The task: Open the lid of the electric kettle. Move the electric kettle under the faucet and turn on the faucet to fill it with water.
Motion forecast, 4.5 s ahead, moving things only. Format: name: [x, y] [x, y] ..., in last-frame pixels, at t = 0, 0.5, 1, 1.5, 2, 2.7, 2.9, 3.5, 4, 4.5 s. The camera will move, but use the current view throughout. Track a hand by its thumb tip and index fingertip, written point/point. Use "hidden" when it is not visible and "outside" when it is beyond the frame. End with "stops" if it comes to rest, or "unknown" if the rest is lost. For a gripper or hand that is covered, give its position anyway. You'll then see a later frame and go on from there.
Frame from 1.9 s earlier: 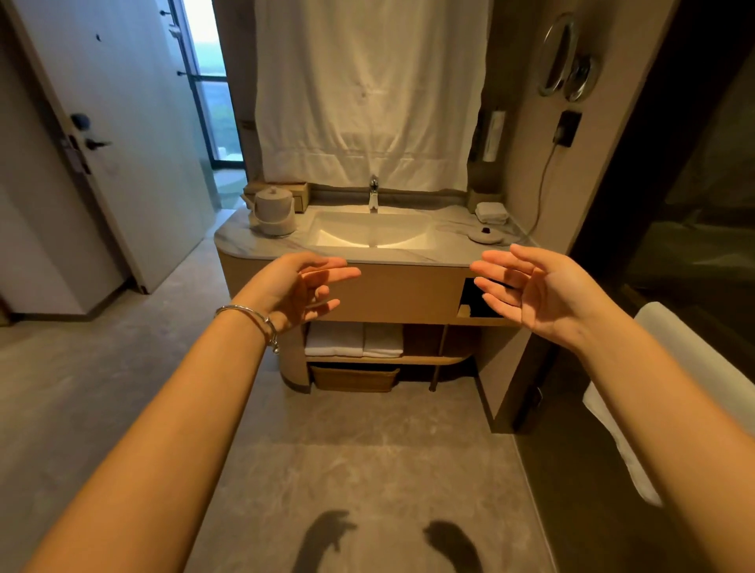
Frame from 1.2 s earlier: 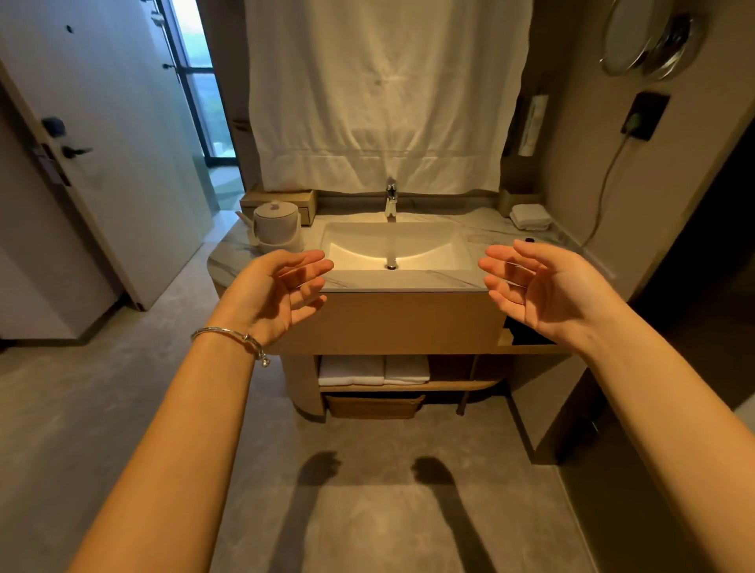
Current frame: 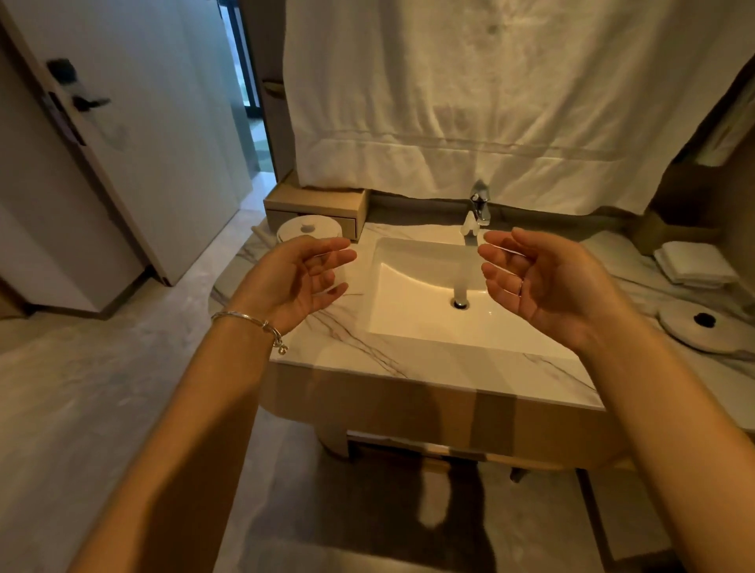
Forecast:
round beige kettle lid with knob: [308, 229] [308, 229] [308, 229] [308, 229] [305, 231] [306, 237] [310, 215] [364, 238] [364, 265] [357, 250]
left hand: [332, 245]/[352, 244] [336, 203]/[350, 204] [297, 175]/[309, 177] [282, 192]/[289, 190] [264, 209]/[267, 203] [278, 253]/[282, 262] [275, 248]/[284, 259] [275, 250]/[283, 258] [275, 242]/[280, 255] [273, 237]/[274, 241]
right hand: [506, 231]/[482, 235] [461, 181]/[444, 185] [398, 157]/[384, 159] [365, 161]/[353, 164] [304, 218]/[300, 212] [295, 222]/[298, 220] [303, 198]/[304, 197] [351, 232]/[355, 228] [349, 251]/[352, 248] [350, 225]/[349, 222]

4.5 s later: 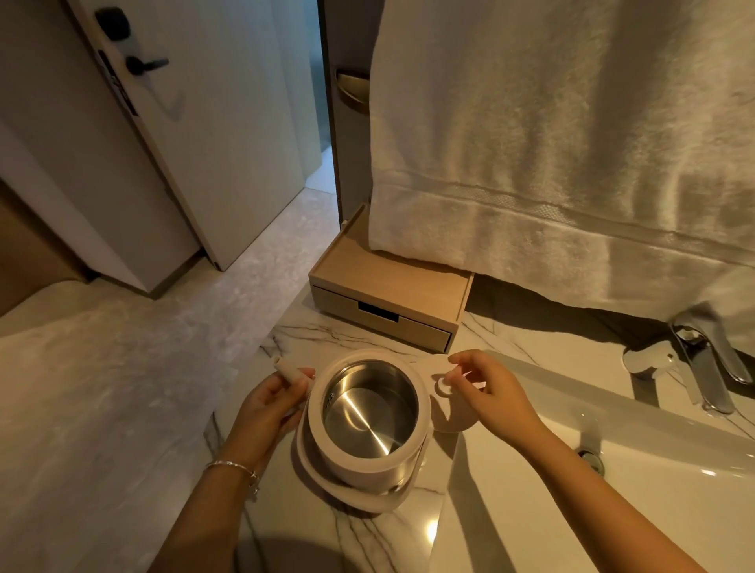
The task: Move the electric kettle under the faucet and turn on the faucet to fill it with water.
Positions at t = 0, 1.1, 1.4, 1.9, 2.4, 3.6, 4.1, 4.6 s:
beige electric kettle: [368, 425] [369, 442] [413, 482] outside outside [685, 526] [642, 452] [678, 456]
left hand: [306, 385]/[311, 370] [285, 390]/[305, 426] [325, 422]/[343, 468] [573, 531]/outside [643, 533]/[643, 549] outside [734, 403]/[712, 425] outside/[754, 420]
right hand: [446, 367]/[444, 355] [425, 475]/[416, 500] [499, 539]/[512, 547] outside outside outside [734, 381]/[717, 328] [724, 376]/[720, 353]

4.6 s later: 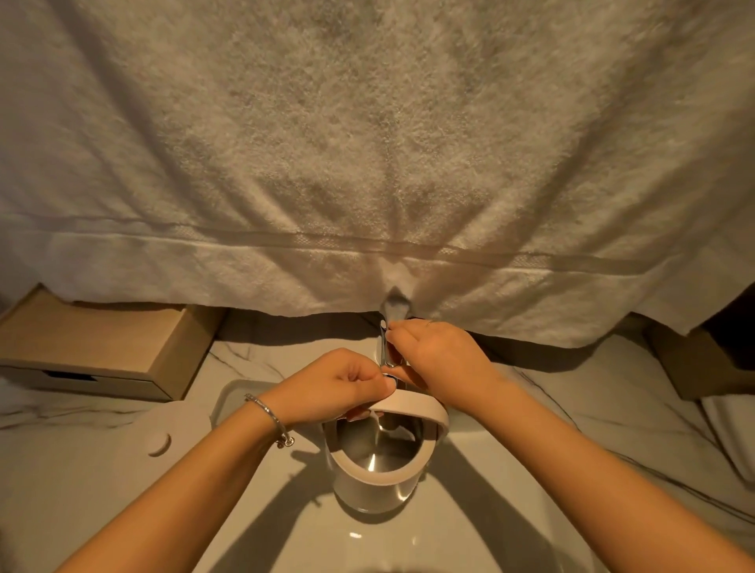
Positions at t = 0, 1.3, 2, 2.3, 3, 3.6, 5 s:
beige electric kettle: [379, 449] [381, 453] [384, 457] [385, 455] [385, 456] [383, 466] [384, 472]
left hand: [397, 377]/[379, 408] [399, 373]/[377, 405] [371, 357]/[351, 399] [366, 366]/[349, 400] [365, 361]/[358, 400] [372, 369]/[357, 412] [372, 378]/[365, 420]
right hand: [383, 362]/[392, 337] [428, 357]/[420, 365] [425, 385]/[427, 408] [427, 380]/[428, 404] [429, 380]/[429, 405] [424, 387]/[426, 414] [426, 395]/[426, 421]

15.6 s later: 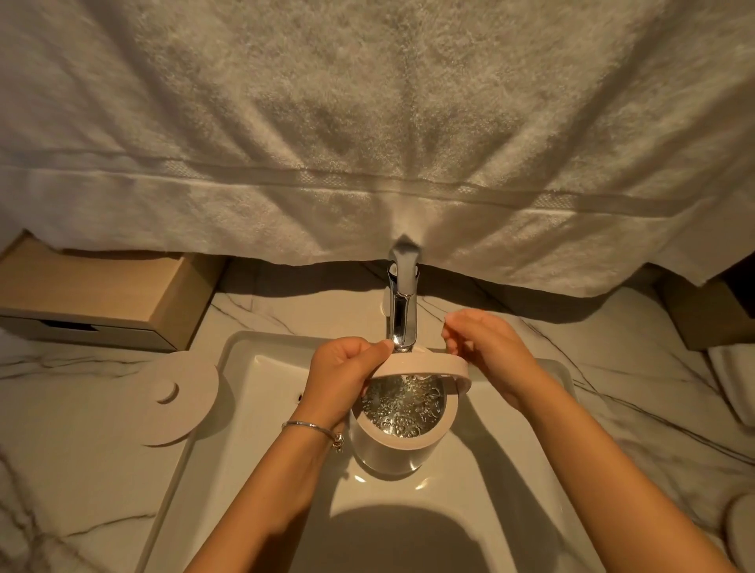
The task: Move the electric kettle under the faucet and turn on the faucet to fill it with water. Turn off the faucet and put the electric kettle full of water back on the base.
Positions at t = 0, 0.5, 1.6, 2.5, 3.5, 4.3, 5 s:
beige electric kettle: [402, 417] [399, 413] [389, 423] outside outside outside outside
left hand: [389, 341]/[382, 369] [387, 334]/[378, 368] [376, 361]/[361, 390] [147, 423]/[155, 473] outside outside outside
right hand: [442, 315]/[440, 337] [394, 277]/[402, 305] [425, 355]/[425, 386] [237, 428]/[237, 484] outside [1, 407]/outside [148, 393]/[174, 367]

